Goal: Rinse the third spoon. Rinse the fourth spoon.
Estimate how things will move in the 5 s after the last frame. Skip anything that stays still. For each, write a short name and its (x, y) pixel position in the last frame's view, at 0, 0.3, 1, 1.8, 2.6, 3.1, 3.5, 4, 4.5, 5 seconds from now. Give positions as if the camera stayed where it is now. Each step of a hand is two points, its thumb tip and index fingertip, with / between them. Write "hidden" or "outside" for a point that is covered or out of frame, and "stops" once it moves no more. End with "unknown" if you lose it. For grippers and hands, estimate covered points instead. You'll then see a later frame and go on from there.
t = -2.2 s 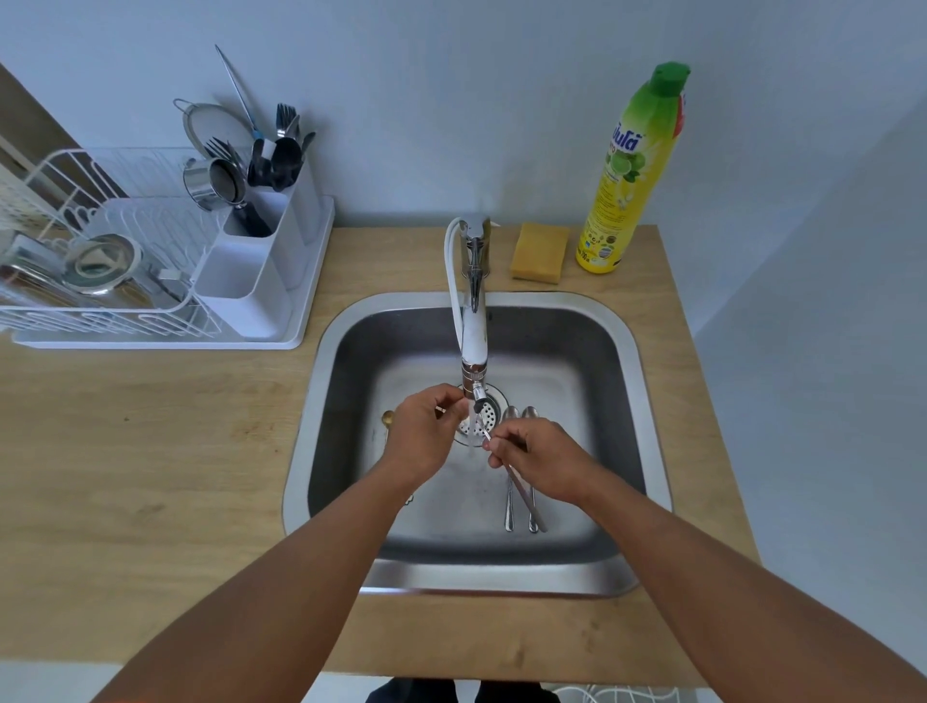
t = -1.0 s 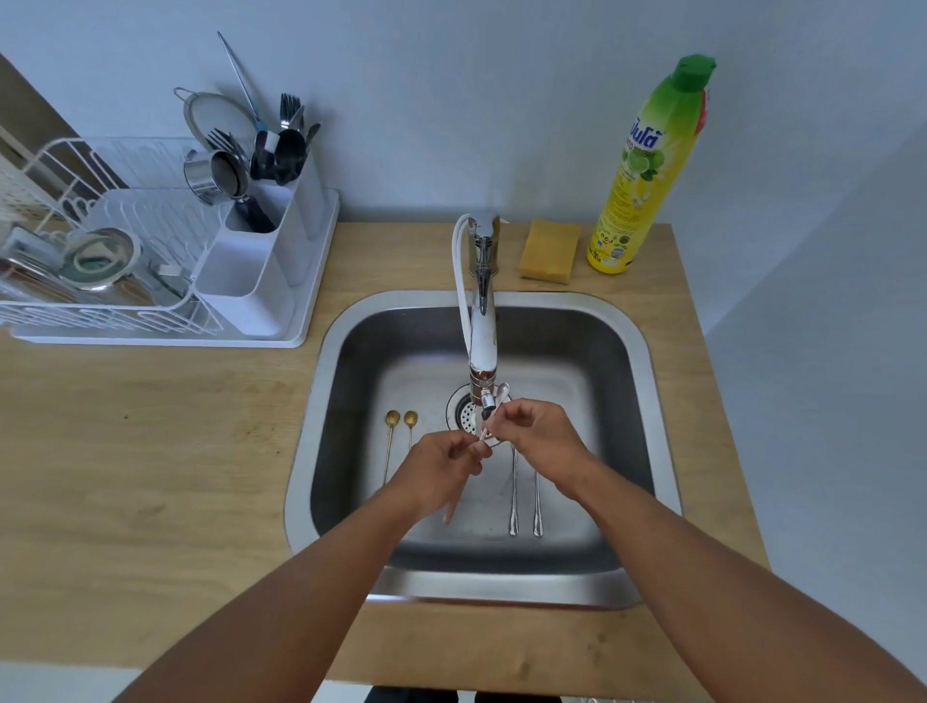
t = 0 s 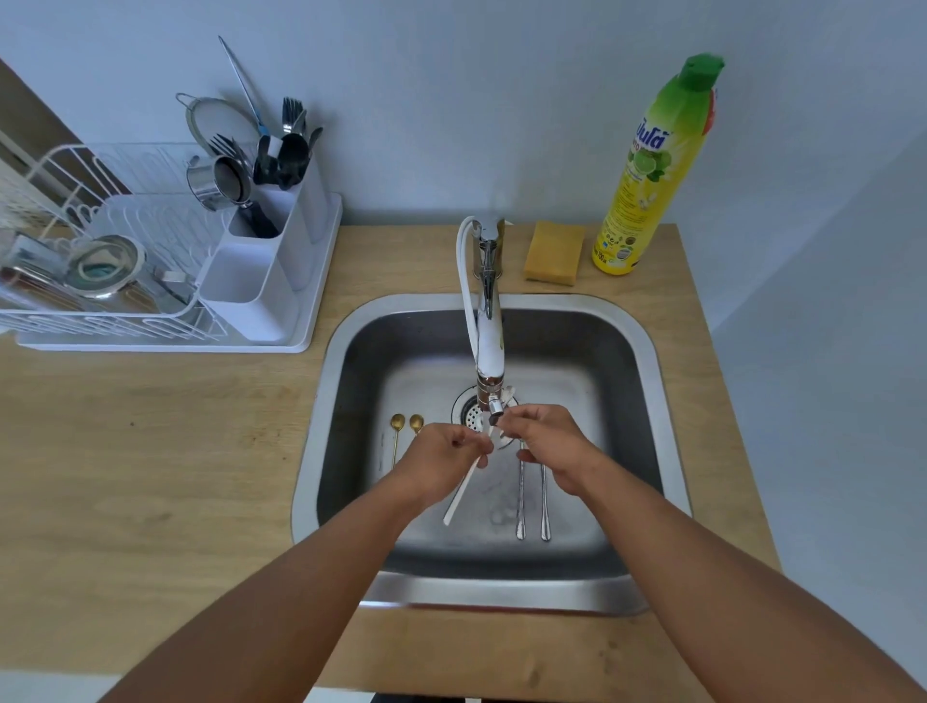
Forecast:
slim silver spoon with small bowl: (478, 458) (470, 476) (504, 458) (547, 477) (552, 498) stops
gold spoon with flower end: (417, 426) (417, 426) (417, 426) (417, 426) (424, 449) (463, 479) (486, 497) (512, 481) (497, 494) (502, 504)
left hand: (485, 432)/(490, 452) (482, 433)/(486, 455) (466, 511)/(471, 526) (420, 464)/(406, 476) (441, 461)/(429, 473) (486, 477)/(476, 504) (481, 428)/(483, 426) (486, 426)/(484, 435) (479, 424)/(488, 424) (471, 409)/(485, 426)
right hand: (495, 419)/(494, 422) (484, 429)/(481, 433) (504, 417)/(502, 425) (558, 438)/(555, 450) (502, 433)/(503, 445) (477, 459)/(484, 462) (483, 463)/(488, 466) (486, 445)/(489, 451) stops

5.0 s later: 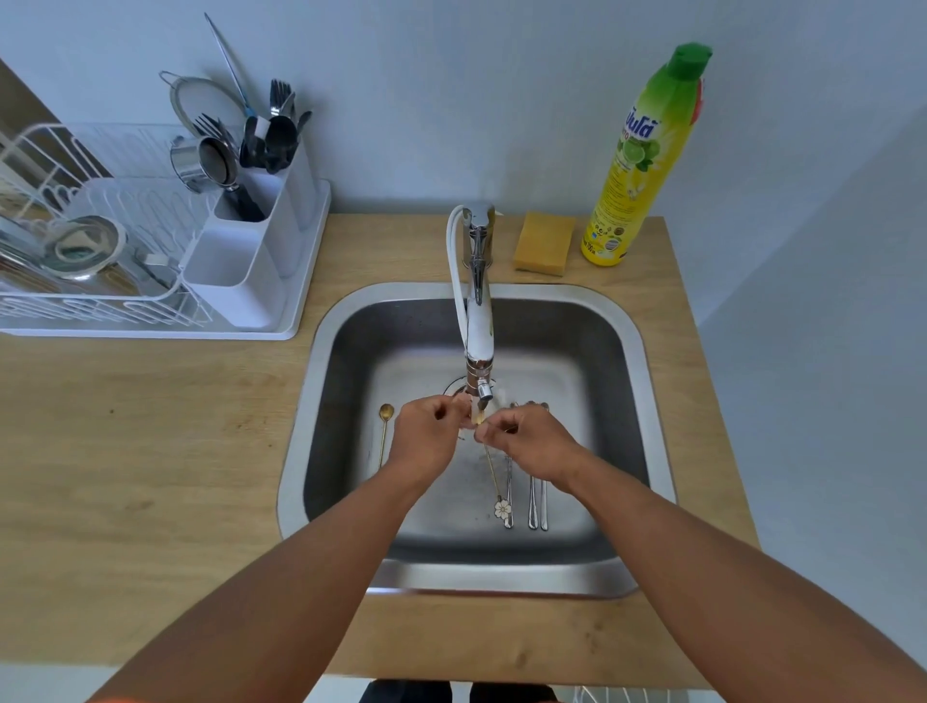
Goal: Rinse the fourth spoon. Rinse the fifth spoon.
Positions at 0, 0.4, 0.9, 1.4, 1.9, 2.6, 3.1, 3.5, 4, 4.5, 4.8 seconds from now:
gold spoon with flower end: (491, 464) (491, 465) (475, 465) (470, 446) (479, 425) (474, 427) (477, 428) (541, 440) (552, 457) (548, 453) (554, 443)
gold spoon with flower end: (384, 446) (384, 446) (384, 446) (384, 446) (384, 446) (384, 446) (384, 446) (384, 446) (382, 426) (390, 431) (421, 423)
left hand: (460, 397)/(474, 414) (465, 399)/(470, 421) (466, 396)/(473, 413) (471, 421)/(481, 431) (480, 435)/(483, 444) (468, 439)/(469, 453) (476, 443)/(478, 454) (395, 439)/(394, 444) (391, 441)/(387, 448) (405, 455)/(402, 463) (443, 447)/(437, 454)
right hand: (477, 428)/(477, 438) (472, 427)/(476, 440) (468, 429)/(480, 447) (470, 409)/(466, 414) (489, 399)/(485, 407) (477, 399)/(471, 412) (480, 399)/(474, 408) (545, 418)/(546, 444) (561, 436)/(569, 443) (555, 428)/(565, 436) (478, 430)/(476, 442)

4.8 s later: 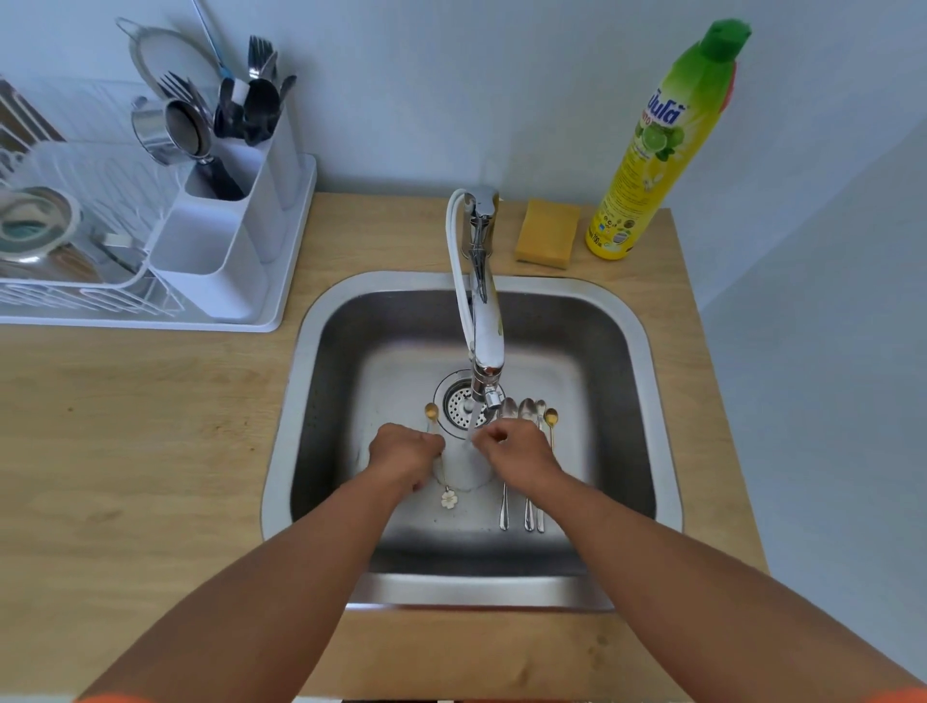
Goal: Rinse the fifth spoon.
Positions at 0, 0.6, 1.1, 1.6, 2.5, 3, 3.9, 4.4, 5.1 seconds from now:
gold spoon with flower end: (440, 457) (481, 476) (507, 470) (512, 464) (500, 451) (501, 444) (502, 473) (480, 486) (490, 475)
left hand: (438, 447)/(432, 455) (460, 431)/(457, 430) (470, 421)/(469, 427) (471, 422)/(462, 430) (471, 423)/(461, 421) (466, 409)/(454, 410) (472, 406)/(477, 418) (486, 404)/(487, 425) (494, 411)/(487, 424)
right hand: (475, 430)/(473, 442) (469, 442)/(471, 449) (480, 439)/(486, 457) (480, 434)/(488, 453) (478, 436)/(486, 451) (476, 428)/(471, 436) (473, 437)/(466, 442) (468, 440)/(459, 449) (468, 427)/(456, 438)

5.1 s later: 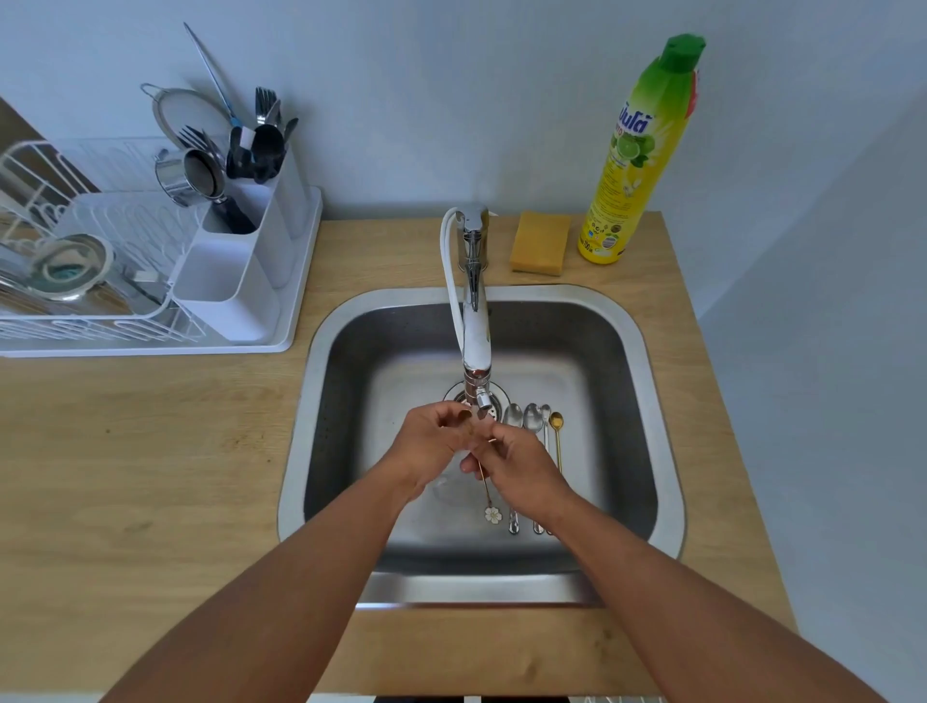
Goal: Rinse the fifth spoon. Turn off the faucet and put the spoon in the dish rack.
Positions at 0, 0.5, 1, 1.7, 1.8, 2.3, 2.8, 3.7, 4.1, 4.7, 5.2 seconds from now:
gold spoon with flower end: (484, 471) (481, 453) (476, 445) (475, 429) (472, 438) (486, 440) (553, 465) (570, 465) (570, 464) (574, 440) (574, 440)
left hand: (493, 414)/(486, 427) (470, 439)/(487, 436) (477, 453)/(484, 465) (472, 435)/(464, 443) (473, 441)/(463, 452) (475, 455)/(476, 474) (420, 442)/(419, 455) (422, 458)/(417, 468) (419, 465)/(413, 472) (382, 252)/(385, 256) (433, 234)/(478, 205)
right hand: (469, 431)/(458, 442) (478, 416)/(470, 426) (476, 408)/(470, 411) (471, 417)/(461, 430) (468, 425)/(458, 436) (480, 413)/(469, 418) (539, 437)/(534, 440) (584, 451)/(581, 451) (574, 443)/(579, 441) (570, 467)/(573, 462) (567, 469)/(570, 465)

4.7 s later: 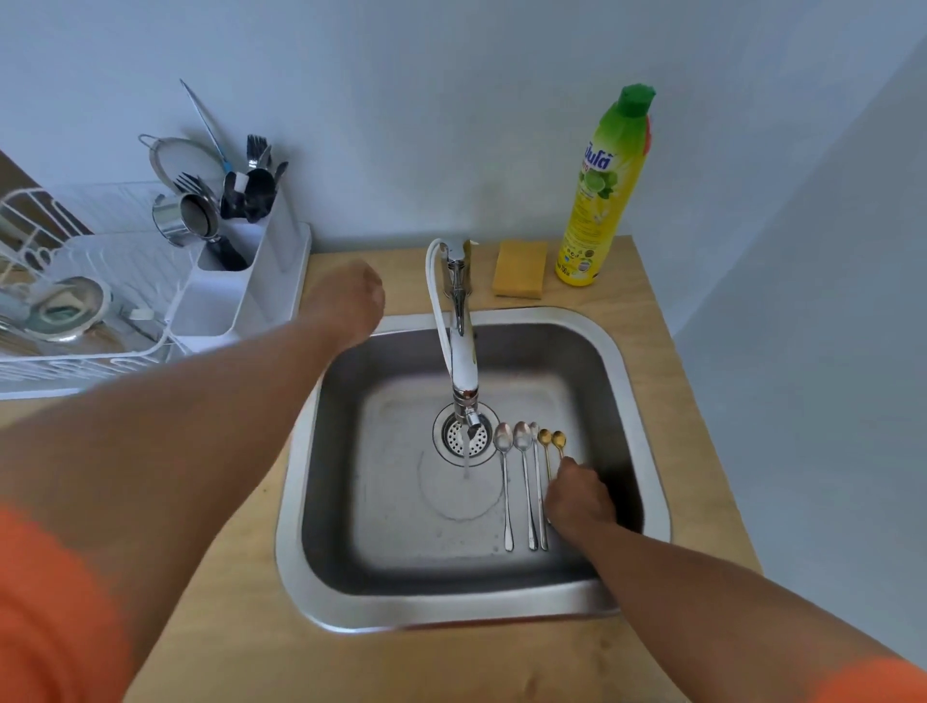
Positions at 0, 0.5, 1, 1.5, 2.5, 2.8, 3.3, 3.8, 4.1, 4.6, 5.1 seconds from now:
long silver spoon: (505, 486) (505, 486) (505, 486) (505, 486) (504, 495) (445, 479) (322, 353) (114, 233) (172, 298) (217, 333) (217, 333)
long silver spoon: (527, 486) (527, 486) (527, 486) (527, 486) (530, 478) (526, 483) (484, 511) (367, 449) (287, 284) (219, 259) (222, 285)
left hand: (371, 284)/(374, 286) (419, 265)/(460, 236) (387, 338)/(386, 314) (456, 481)/(451, 488) (500, 481)/(489, 490) (440, 470)/(430, 483) (321, 340)/(316, 353) (111, 228)/(109, 240) (173, 294)/(173, 305) (194, 352)/(180, 352) (255, 416)/(253, 421)
right hand: (560, 482)/(563, 477) (557, 484)/(560, 480) (552, 479)/(554, 474) (535, 470)/(536, 471) (525, 458)/(534, 465) (526, 466)/(529, 469) (482, 489)/(482, 495) (366, 429)/(378, 434) (273, 282)/(284, 288) (227, 247)/(233, 261) (275, 350)/(275, 362)

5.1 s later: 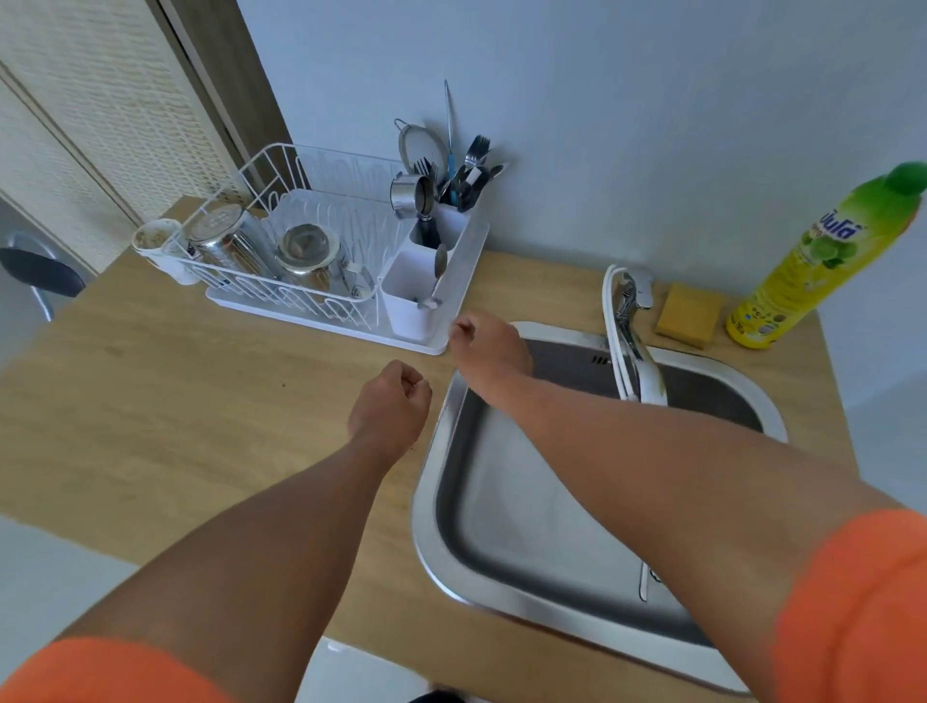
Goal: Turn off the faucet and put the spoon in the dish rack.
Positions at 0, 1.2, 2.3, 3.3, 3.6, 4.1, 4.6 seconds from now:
slim silver spoon with small bowl: (645, 577) (645, 577) (622, 513) (499, 311) (420, 218) (389, 274) (401, 268)
gold spoon with flower end: (656, 575) (656, 575) (668, 528) (530, 474) (511, 432) (483, 225) (443, 252)
left hand: (422, 381)/(419, 385) (612, 506)/(605, 509) (604, 523)/(591, 518) (492, 326)/(480, 326) (417, 210)/(401, 223) (392, 284)/(383, 288) (390, 302)/(382, 312)
right hand: (460, 328)/(455, 339) (668, 543)/(668, 546) (669, 519)/(671, 526) (534, 475)/(536, 480) (511, 423)/(516, 428) (483, 229)/(483, 235) (449, 238)/(448, 250)

